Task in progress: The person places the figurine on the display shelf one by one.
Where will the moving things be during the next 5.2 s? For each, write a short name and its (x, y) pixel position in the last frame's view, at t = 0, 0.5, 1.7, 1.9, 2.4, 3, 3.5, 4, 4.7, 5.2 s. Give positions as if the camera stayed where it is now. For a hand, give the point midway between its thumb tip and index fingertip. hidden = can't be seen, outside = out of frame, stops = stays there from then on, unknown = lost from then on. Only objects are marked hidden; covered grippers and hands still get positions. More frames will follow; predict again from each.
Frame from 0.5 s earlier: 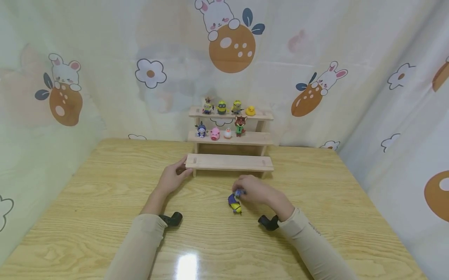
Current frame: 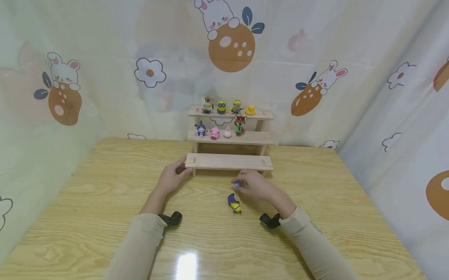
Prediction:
small light blue figurine: (238, 185) (239, 186) (244, 186) (248, 171) (254, 132) stops
right hand: (241, 184) (244, 186) (249, 183) (254, 169) (260, 130) (259, 130) (258, 131) (258, 131) (232, 168) (236, 205)

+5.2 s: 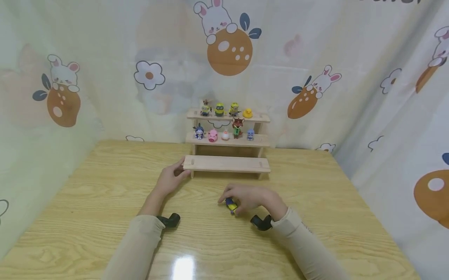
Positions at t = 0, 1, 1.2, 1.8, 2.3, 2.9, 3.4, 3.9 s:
yellow and dark blue minion figurine: (231, 205) (223, 195) (223, 194) (222, 191) (207, 162) (198, 156) stops
right hand: (234, 206) (231, 195) (231, 193) (228, 186) (214, 159) (205, 153) stops

